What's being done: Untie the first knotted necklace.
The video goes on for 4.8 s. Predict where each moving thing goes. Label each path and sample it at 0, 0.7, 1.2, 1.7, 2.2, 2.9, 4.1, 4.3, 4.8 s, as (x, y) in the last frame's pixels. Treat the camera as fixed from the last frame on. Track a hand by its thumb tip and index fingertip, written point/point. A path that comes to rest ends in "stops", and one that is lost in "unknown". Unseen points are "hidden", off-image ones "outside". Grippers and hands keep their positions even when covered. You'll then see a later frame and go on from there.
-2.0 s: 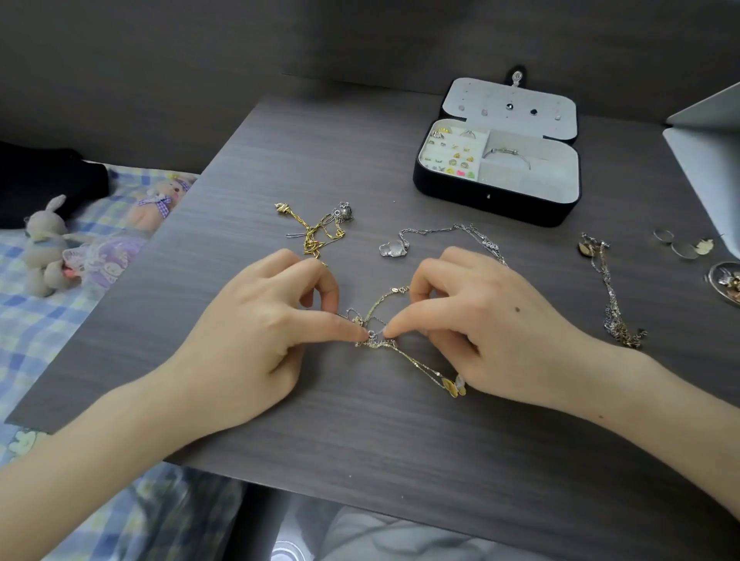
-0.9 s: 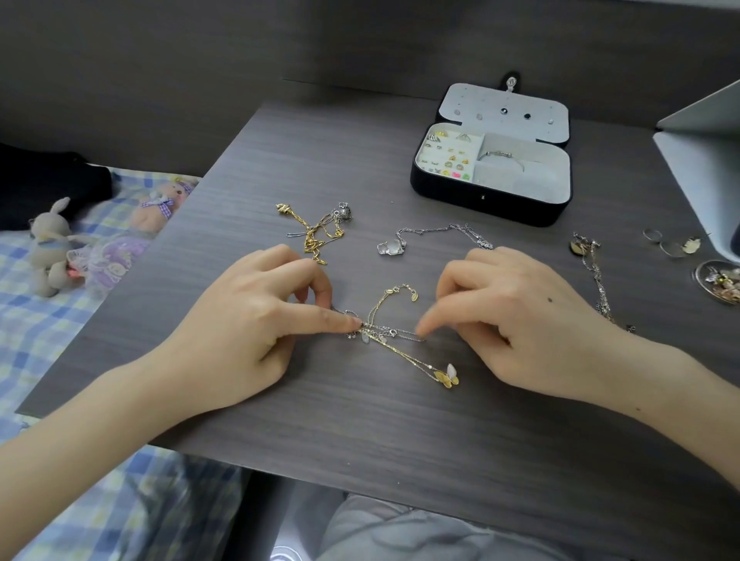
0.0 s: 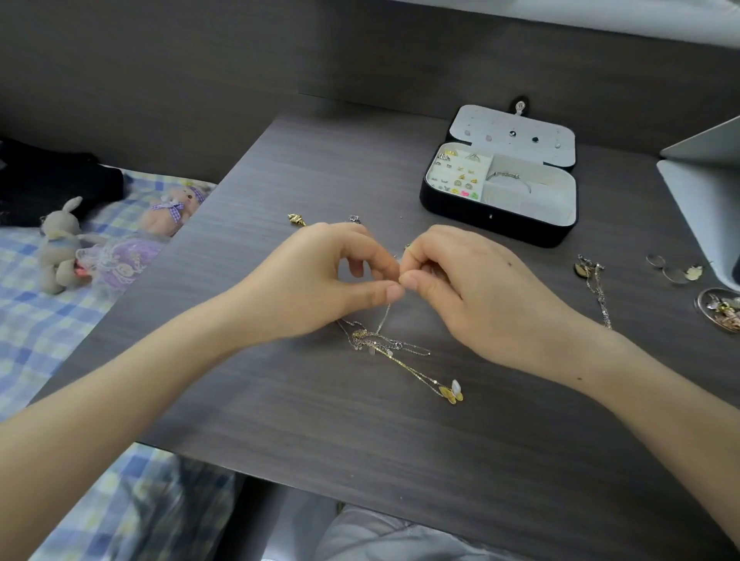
left hand: (412, 298)/(411, 286) (390, 294)/(387, 296) (408, 325)/(415, 309) (410, 317)/(419, 320) (414, 321)/(420, 316) (399, 331)/(423, 316) (396, 329)/(399, 318) (396, 329)/(400, 320) (398, 307)/(398, 310)
right hand: (398, 272)/(404, 283) (380, 325)/(395, 333) (391, 319)/(398, 325) (390, 322)/(400, 327) (391, 323)/(398, 328) (403, 327)/(405, 335) (408, 306)/(401, 314) (401, 329)/(394, 327) (398, 329)/(406, 331)

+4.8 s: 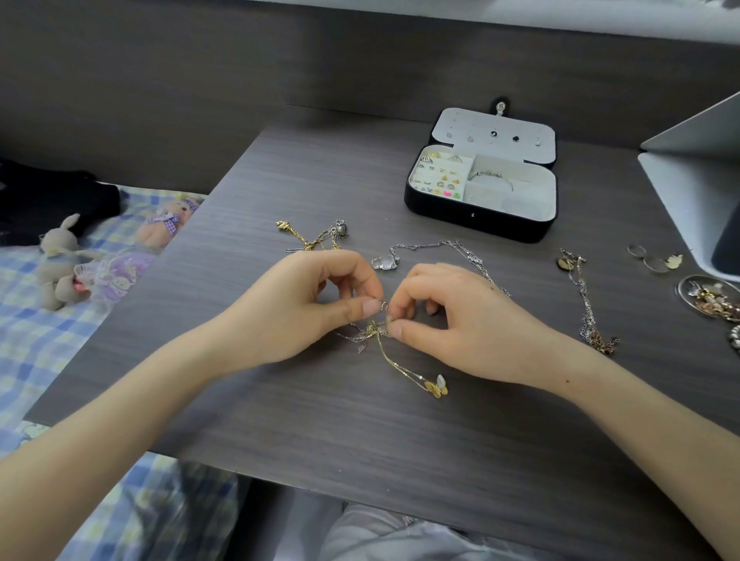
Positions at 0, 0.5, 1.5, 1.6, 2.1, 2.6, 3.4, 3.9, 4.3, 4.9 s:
tangled gold butterfly and silver necklaces: (376, 333) (388, 350) (379, 335) (381, 332) (377, 323) (379, 323) (400, 344) (404, 326) (382, 311) (385, 314)
left hand: (380, 305)/(380, 309) (381, 357)/(394, 344) (369, 330)/(368, 336) (365, 329)/(367, 336) (338, 336)/(359, 326) (375, 362)/(388, 349) (381, 336)/(366, 335) (397, 337)/(400, 330) (380, 309)/(376, 312) (376, 308)/(380, 303)
right hand: (383, 327)/(390, 329) (393, 336)/(410, 346) (420, 283)/(426, 290) (427, 275)/(429, 280) (474, 302)/(457, 283) (403, 330)/(416, 334) (421, 303)/(425, 317) (423, 269)/(433, 280) (456, 278)/(449, 270) (443, 279)/(446, 288)

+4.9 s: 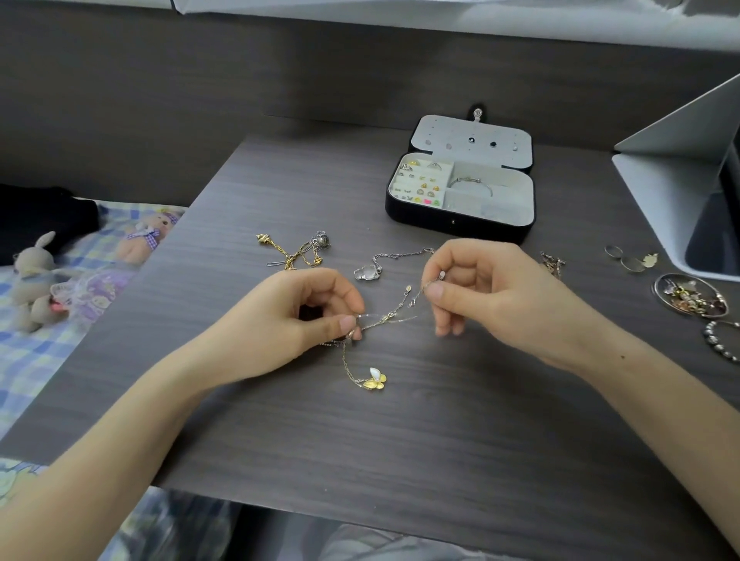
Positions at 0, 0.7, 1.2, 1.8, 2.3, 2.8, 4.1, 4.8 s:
tangled gold butterfly and silver necklaces: (368, 326) (363, 343) (371, 345) (371, 363) (371, 352) (367, 355) (375, 370) (365, 379)
left hand: (358, 321)/(363, 315) (357, 336)/(364, 318) (351, 363)/(365, 329) (373, 408)/(374, 385) (350, 373)/(315, 390) (353, 368)/(335, 361) (344, 352)/(338, 358) (312, 375)/(305, 385)
right hand: (424, 288)/(427, 298) (379, 327)/(385, 327) (391, 323)/(402, 334) (375, 347)/(374, 346) (384, 345)/(395, 351) (351, 335)/(358, 323) (398, 367)/(408, 377) (368, 361)/(366, 360)

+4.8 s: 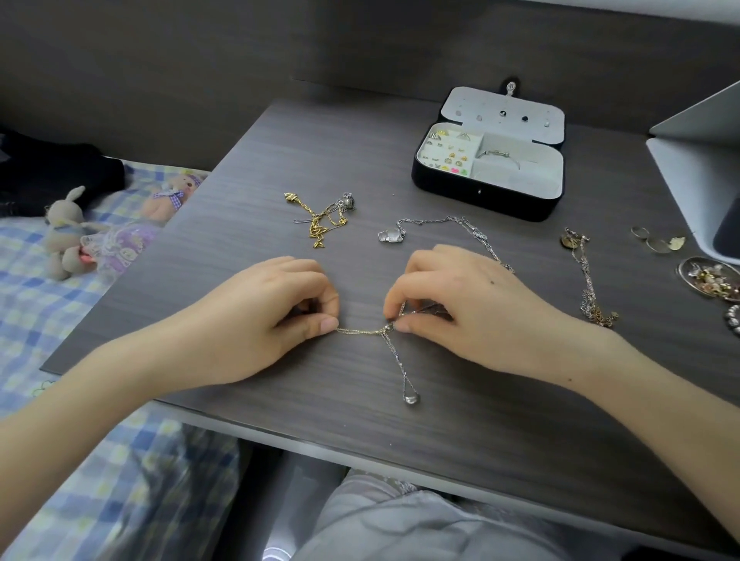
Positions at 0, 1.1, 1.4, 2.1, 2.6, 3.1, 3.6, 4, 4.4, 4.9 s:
tangled gold butterfly and silver necklaces: (386, 331) (408, 292) (409, 293) (412, 295) (407, 291) (406, 294) (403, 298) stops
left hand: (337, 321)/(329, 330) (405, 293)/(403, 298) (413, 287)/(414, 295) (422, 284)/(416, 292) (412, 284)/(412, 289) (410, 279)/(411, 289) (391, 273)/(391, 282) (376, 273)/(381, 282) (383, 263)/(378, 272) (334, 286)/(401, 295)
right hand: (389, 315)/(386, 315) (416, 271)/(418, 279) (413, 271)/(416, 281) (407, 269)/(411, 279) (417, 276)/(417, 280) (411, 276)/(412, 294) (417, 297)/(422, 308) (416, 296)/(423, 312) (413, 289)/(417, 301) (415, 290)/(418, 286)

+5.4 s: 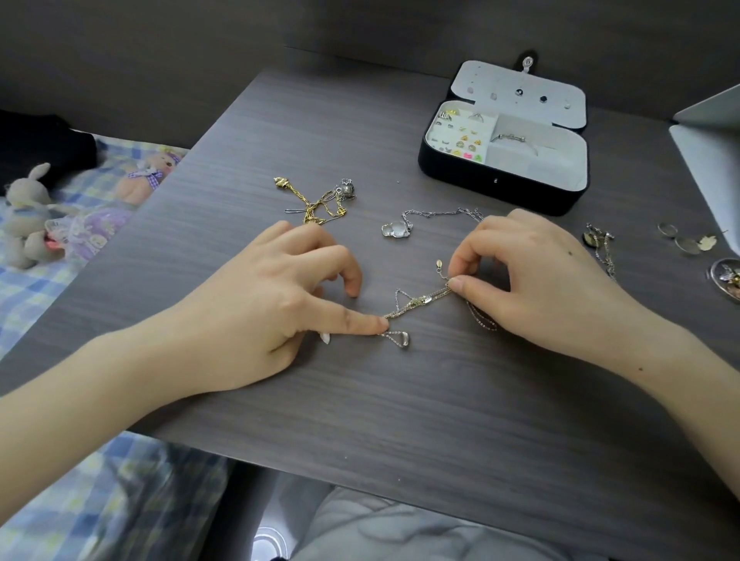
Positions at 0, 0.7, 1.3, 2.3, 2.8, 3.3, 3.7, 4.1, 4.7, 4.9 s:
tangled gold butterfly and silver necklaces: (410, 304) (387, 321) (409, 314) (411, 317) (409, 313) (407, 310) (414, 316) (418, 312) (417, 318) (424, 323)
left hand: (301, 301)/(382, 321) (303, 301)/(350, 327) (374, 352)/(387, 329) (390, 355)/(399, 336) (419, 338)/(413, 326) (426, 333)/(413, 321) (417, 334)/(416, 330) (411, 334)/(417, 328) (421, 342)/(426, 340) (427, 352)/(434, 347)
right hand: (446, 282)/(452, 283) (408, 303)/(407, 299) (426, 301)/(430, 303) (416, 299)/(414, 305) (407, 310)/(413, 312) (400, 306)/(411, 303) (400, 300)/(412, 302) (404, 280)/(409, 288) (411, 293)/(411, 298) (429, 301)/(416, 297)

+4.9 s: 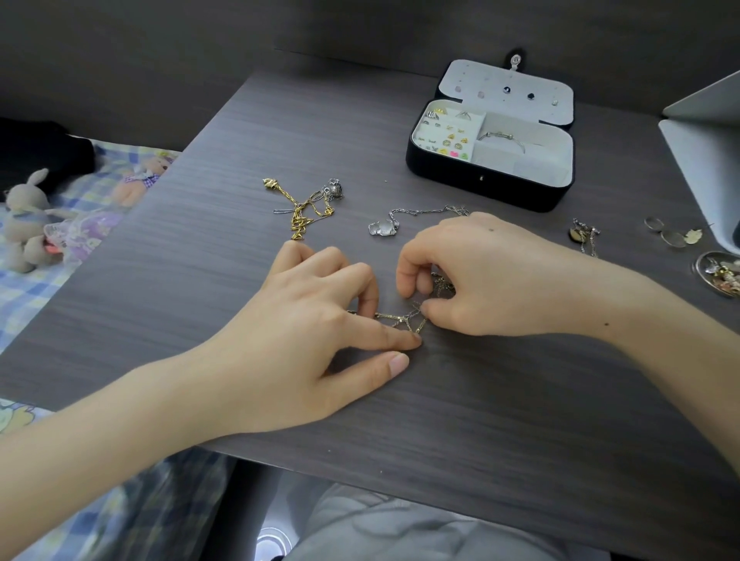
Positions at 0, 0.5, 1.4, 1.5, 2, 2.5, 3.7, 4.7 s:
tangled gold butterfly and silver necklaces: (408, 319) (404, 323) (406, 313) (407, 310) (405, 310) (407, 308) (408, 312) (409, 298)
left hand: (409, 347)/(419, 342) (406, 344)/(417, 334) (415, 368)/(425, 345) (411, 354)/(419, 340) (365, 284)/(349, 299) (368, 282)/(367, 295) (388, 315)/(390, 318) (399, 279)/(391, 288)
right hand: (414, 297)/(401, 293) (393, 310)/(398, 311) (396, 284)/(404, 292) (401, 285)/(407, 293) (400, 291)/(412, 299) (405, 283)/(415, 298) (403, 290)/(409, 297) (404, 280)/(409, 286)

